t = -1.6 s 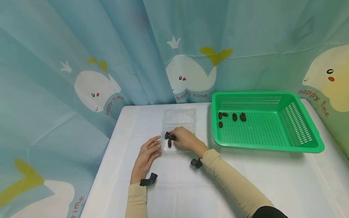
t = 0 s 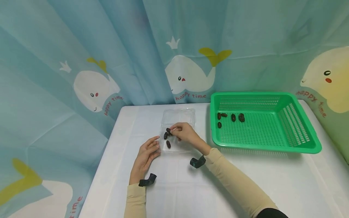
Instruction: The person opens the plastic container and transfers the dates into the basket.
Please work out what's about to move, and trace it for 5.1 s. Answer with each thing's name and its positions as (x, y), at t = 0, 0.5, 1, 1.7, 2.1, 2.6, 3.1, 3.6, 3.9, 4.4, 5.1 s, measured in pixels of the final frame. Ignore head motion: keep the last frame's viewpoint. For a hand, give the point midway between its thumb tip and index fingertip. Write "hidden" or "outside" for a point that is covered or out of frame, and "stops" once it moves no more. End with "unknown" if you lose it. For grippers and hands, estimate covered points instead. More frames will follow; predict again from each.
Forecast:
dark brown date: (168, 131) (176, 124) (193, 118) (220, 115) (226, 120) (226, 123) stops
right hand: (170, 132) (177, 123) (195, 116) (222, 113) (228, 120) (226, 125) (224, 127) (226, 123) (224, 118) (209, 118) (184, 129)

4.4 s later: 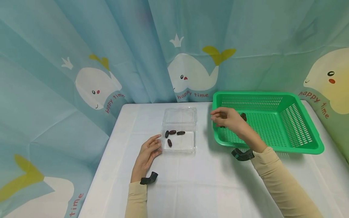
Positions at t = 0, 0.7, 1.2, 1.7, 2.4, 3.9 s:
dark brown date: (181, 133) (181, 133) (181, 133) hidden hidden (216, 113)
right hand: (211, 117) (186, 128) (177, 134) (176, 136) (179, 137) (214, 110)

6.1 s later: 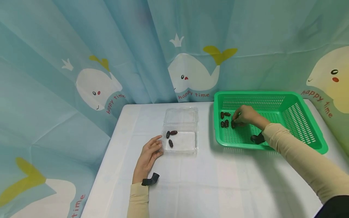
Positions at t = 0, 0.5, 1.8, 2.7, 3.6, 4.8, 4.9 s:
dark brown date: (171, 144) (171, 144) (171, 144) (171, 144) (171, 141) (193, 125) (200, 123)
right hand: (234, 121) (232, 115) (183, 130) (170, 141) (170, 143) (195, 124) (202, 122)

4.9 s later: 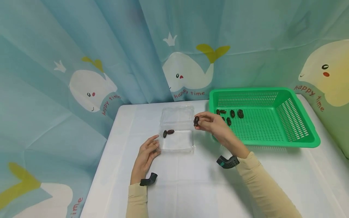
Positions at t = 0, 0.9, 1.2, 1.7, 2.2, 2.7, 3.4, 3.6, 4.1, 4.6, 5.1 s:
dark brown date: (196, 121) (228, 114) (231, 115) (235, 118) (235, 122) stops
right hand: (197, 120) (228, 112) (232, 114) (235, 117) (236, 121) (237, 121) (238, 117) (238, 113) (225, 108) (202, 114) (176, 125)

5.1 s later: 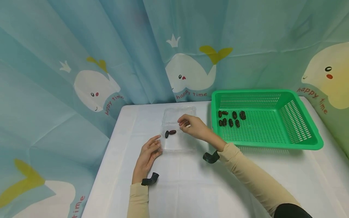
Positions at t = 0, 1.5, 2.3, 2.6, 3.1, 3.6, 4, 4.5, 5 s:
dark brown date: (172, 132) (171, 136) (173, 137) (175, 134) (184, 128) (204, 123) (225, 113) (237, 116) (247, 118)
right hand: (179, 125) (172, 135) (174, 140) (175, 136) (184, 128) (204, 122) (227, 113) unknown

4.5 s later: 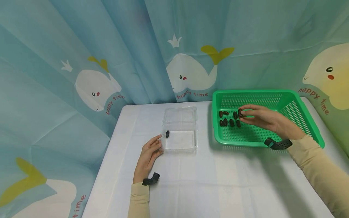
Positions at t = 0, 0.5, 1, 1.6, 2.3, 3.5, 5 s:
dark brown date: (238, 116) (248, 118) (249, 122) (247, 125) stops

